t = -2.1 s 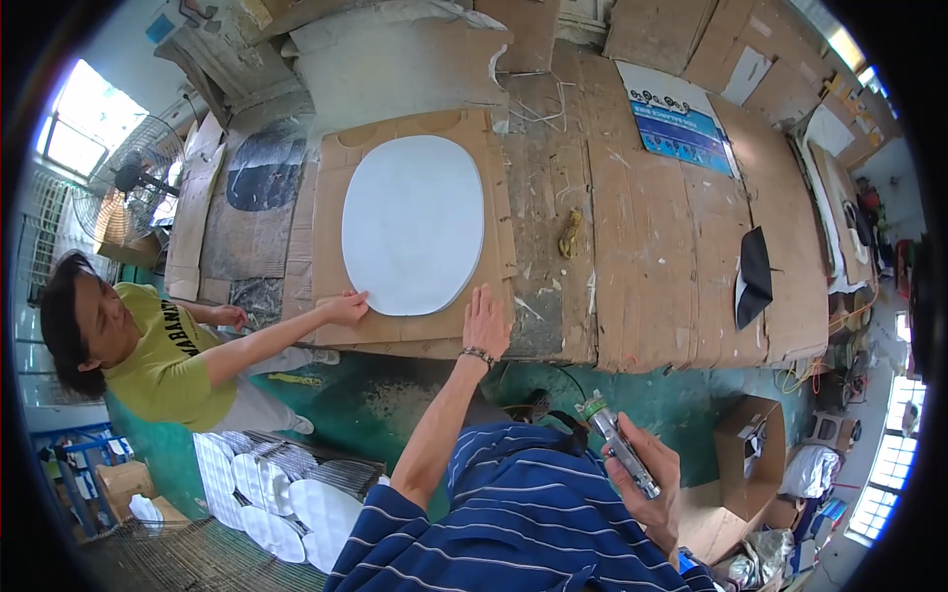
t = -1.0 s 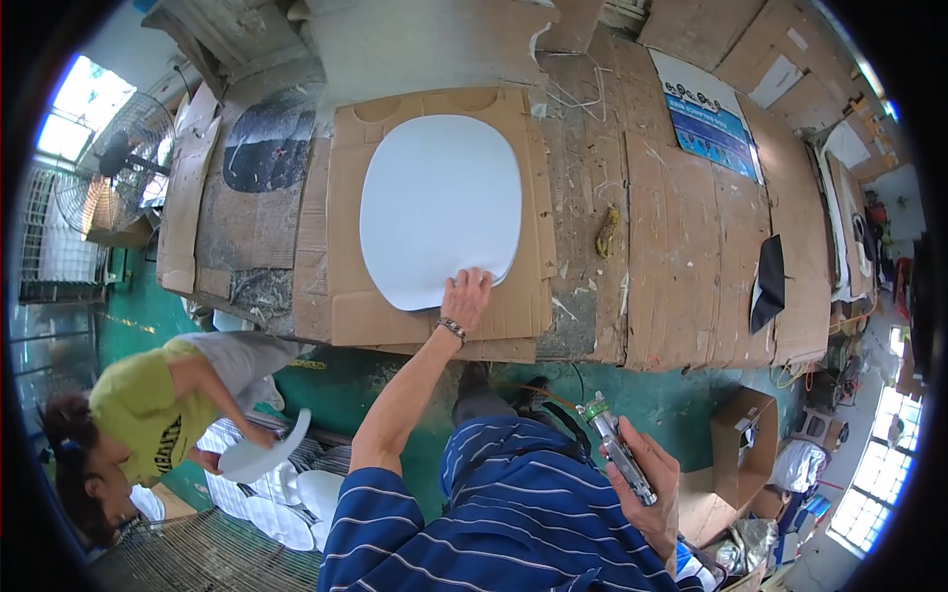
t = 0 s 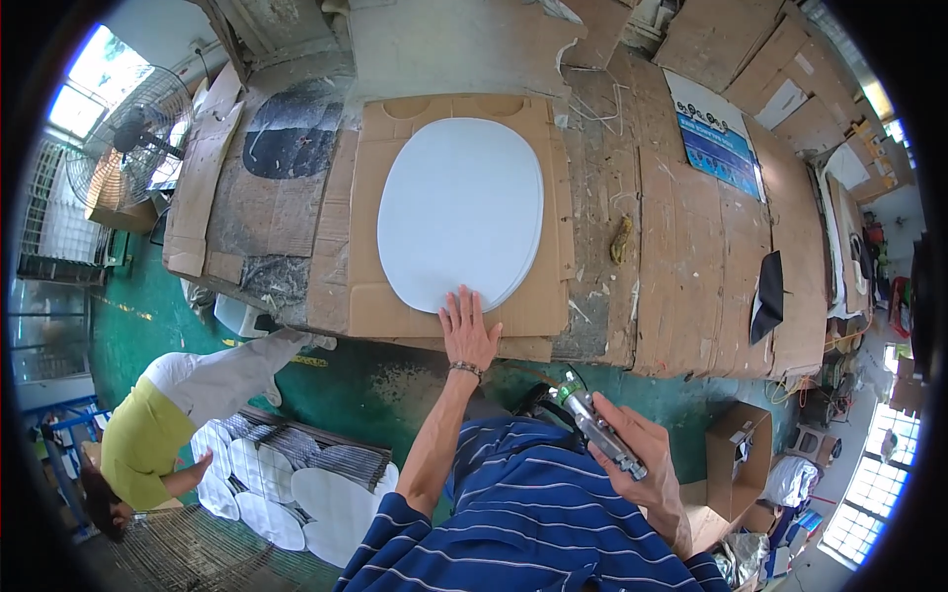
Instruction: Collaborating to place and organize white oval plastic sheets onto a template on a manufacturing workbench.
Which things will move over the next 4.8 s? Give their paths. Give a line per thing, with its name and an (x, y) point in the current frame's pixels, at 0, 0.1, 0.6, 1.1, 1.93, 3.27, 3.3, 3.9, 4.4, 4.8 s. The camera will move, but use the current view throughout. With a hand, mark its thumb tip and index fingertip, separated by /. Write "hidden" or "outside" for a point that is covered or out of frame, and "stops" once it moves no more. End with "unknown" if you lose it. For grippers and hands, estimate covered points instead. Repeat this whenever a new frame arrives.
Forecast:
metal spray gun with green collar: (600, 429) (615, 419) (622, 435) (638, 454) (657, 456) (624, 462) (624, 456) (649, 457) (670, 451) (666, 450)
left hand: (498, 325)/(473, 291) (498, 328)/(474, 294) (486, 390)/(477, 374) (498, 383)/(491, 368) (538, 348)/(534, 330) (493, 376)/(489, 364) (494, 375)/(491, 364) (503, 371)/(500, 359) (522, 351)/(519, 335) (512, 319)/(485, 288)
right hand: (596, 447)/(601, 394) (608, 432)/(617, 379) (612, 452)/(619, 401) (631, 466)/(640, 423) (649, 468)/(664, 423) (622, 477)/(626, 430) (621, 471)/(627, 422) (639, 475)/(652, 427) (658, 464)/(673, 421) (657, 460)/(674, 419)

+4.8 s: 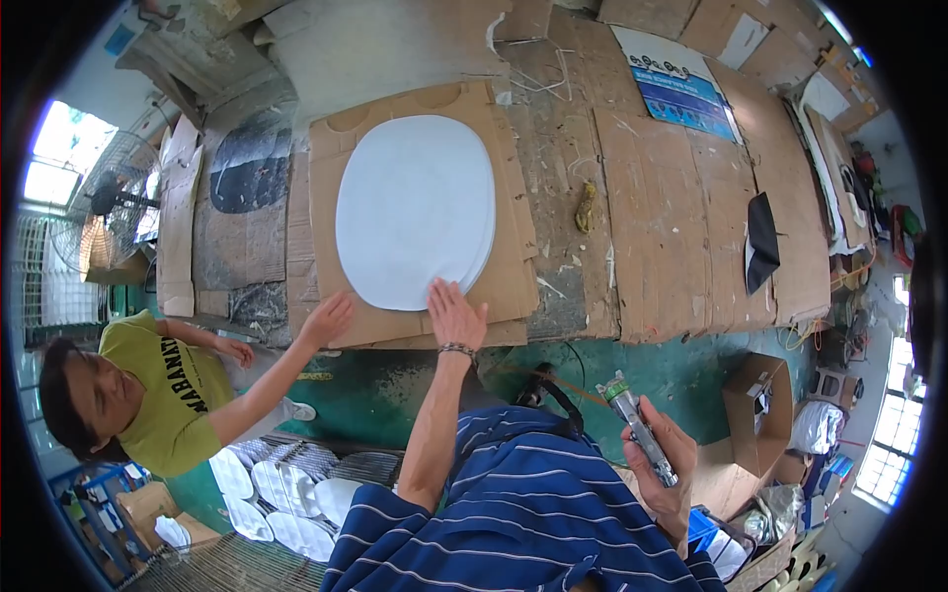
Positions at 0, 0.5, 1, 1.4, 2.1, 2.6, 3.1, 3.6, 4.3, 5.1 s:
metal spray gun with green collar: (638, 431) (628, 437) (599, 442) (617, 407) (616, 409) (630, 423) (650, 444) (636, 432) (628, 441) (597, 456)
left hand: (485, 307)/(453, 280) (504, 321)/(484, 290) (503, 329)/(493, 310) (481, 378)/(477, 366) (492, 371)/(488, 361) (497, 365)/(494, 355) (492, 326)/(486, 308) (476, 306)/(442, 273) (501, 325)/(476, 286) (502, 343)/(483, 304)
right hand: (629, 442)/(644, 396) (621, 452)/(629, 402) (599, 460)/(599, 408) (601, 422)/(612, 371) (606, 423)/(611, 370) (619, 446)/(627, 395) (639, 456)/(648, 410) (626, 445)/(637, 398) (616, 456)/(627, 407) (591, 472)/(594, 423)

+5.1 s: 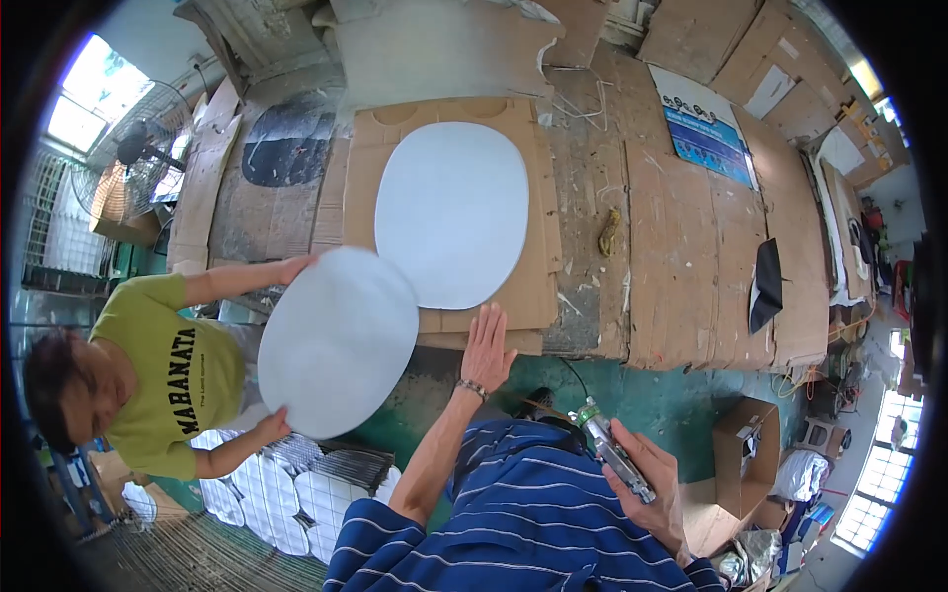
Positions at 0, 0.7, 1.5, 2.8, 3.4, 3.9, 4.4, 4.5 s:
metal spray gun with green collar: (615, 454) (635, 445) (630, 434) (646, 442) (637, 443) (621, 438) (627, 415) (629, 425)
left hand: (514, 352)/(501, 311) (484, 384)/(481, 369) (493, 378)/(491, 365) (475, 318)/(444, 285) unknown
right hand: (607, 471)/(614, 421) (631, 456)/(639, 410) (625, 452)/(630, 402) (637, 456)/(651, 408) (626, 460)/(639, 411) (613, 457)/(622, 405) (615, 433)/(626, 374) (621, 442)/(629, 391)

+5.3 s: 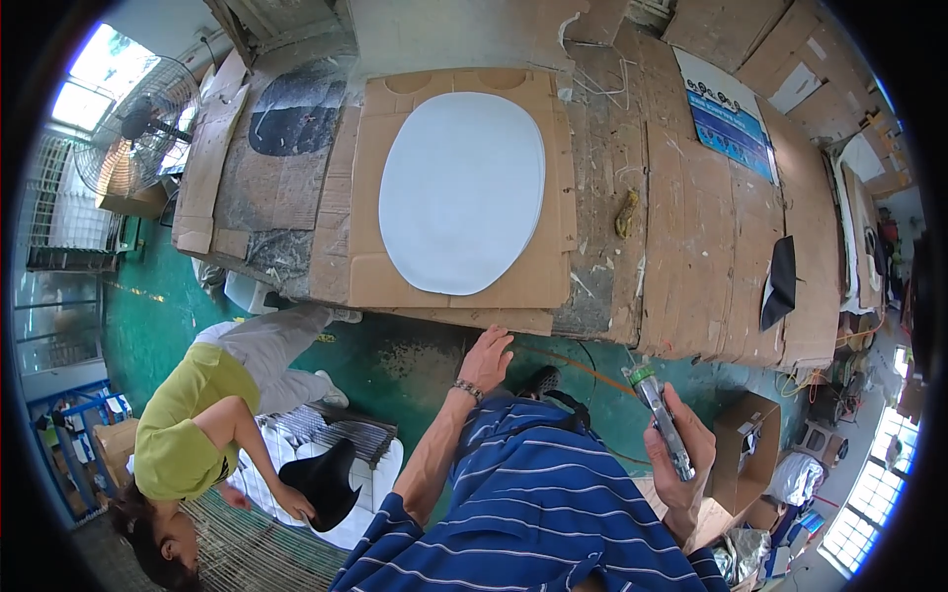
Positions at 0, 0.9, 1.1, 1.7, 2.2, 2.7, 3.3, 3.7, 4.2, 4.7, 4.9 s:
metal spray gun with green collar: (661, 420) (664, 438) (663, 438) (645, 432) (643, 437) (644, 439) (640, 444) (618, 414) (650, 425) stops
left hand: (508, 355)/(511, 338) (513, 340)/(515, 323) (521, 317)/(515, 282) (519, 285)/(498, 247) (499, 282)/(472, 248) (529, 306)/(512, 266) (523, 298)/(515, 267) (491, 351)/(493, 341) (484, 355)/(486, 346) (488, 354)/(491, 345) (492, 349)/(494, 341)
right hand: (648, 436)/(666, 386) (647, 450)/(666, 401) (650, 448)/(665, 405) (636, 445)/(652, 400) (631, 454)/(649, 403) (632, 456)/(650, 405) (629, 457)/(643, 410) (606, 433)/(613, 380) (640, 441)/(654, 392) (639, 434)/(653, 383) (643, 437)/(661, 387)

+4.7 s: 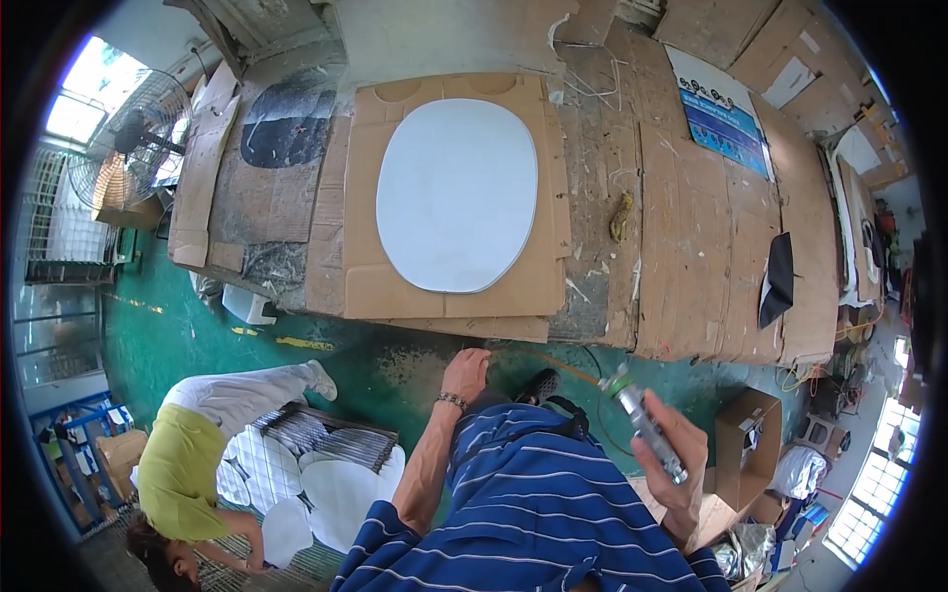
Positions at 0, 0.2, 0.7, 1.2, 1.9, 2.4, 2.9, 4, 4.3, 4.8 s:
metal spray gun with green collar: (647, 426) (652, 430) (661, 431) (648, 435) (648, 409) (610, 349) (597, 337) (582, 312) (585, 309) (576, 316)
left hand: (485, 362)/(488, 353) (489, 357)/(491, 349) (483, 292)/(461, 262) (472, 288)/(439, 256) (489, 285)/(455, 252) (500, 274)/(462, 242) stops
right hand: (635, 444)/(648, 393) (639, 447)/(656, 397) (646, 443)/(663, 397) (635, 448)/(651, 400) (632, 426)/(639, 383) (602, 378)/(598, 358) (590, 365)/(588, 343) (581, 339)/(580, 319) (583, 337)/(582, 317) (576, 342)/(568, 321)

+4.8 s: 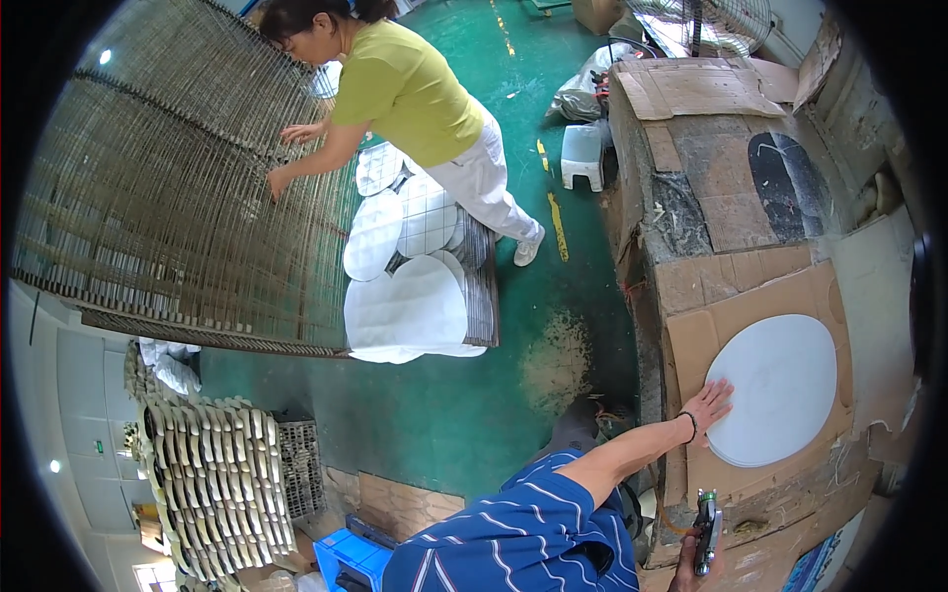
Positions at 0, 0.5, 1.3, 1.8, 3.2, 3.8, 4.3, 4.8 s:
metal spray gun with green collar: (707, 531) (707, 530) (704, 520) (676, 533) (676, 540) (670, 542) (661, 547) (661, 548)
left hand: (707, 448)/(730, 403) (717, 439)/(731, 403) (635, 412)/(634, 410) (513, 431)/(508, 423) (524, 437)/(520, 432) (526, 437)/(522, 432) (518, 431)/(515, 424) (385, 385)/(355, 383)
right hand: (688, 538)/(699, 524) (689, 536)/(698, 523) (693, 521)/(700, 502) (656, 541)/(671, 528) (656, 549)/(674, 534) (646, 547)/(664, 534) (640, 549)/(659, 535) (642, 557)/(657, 541)

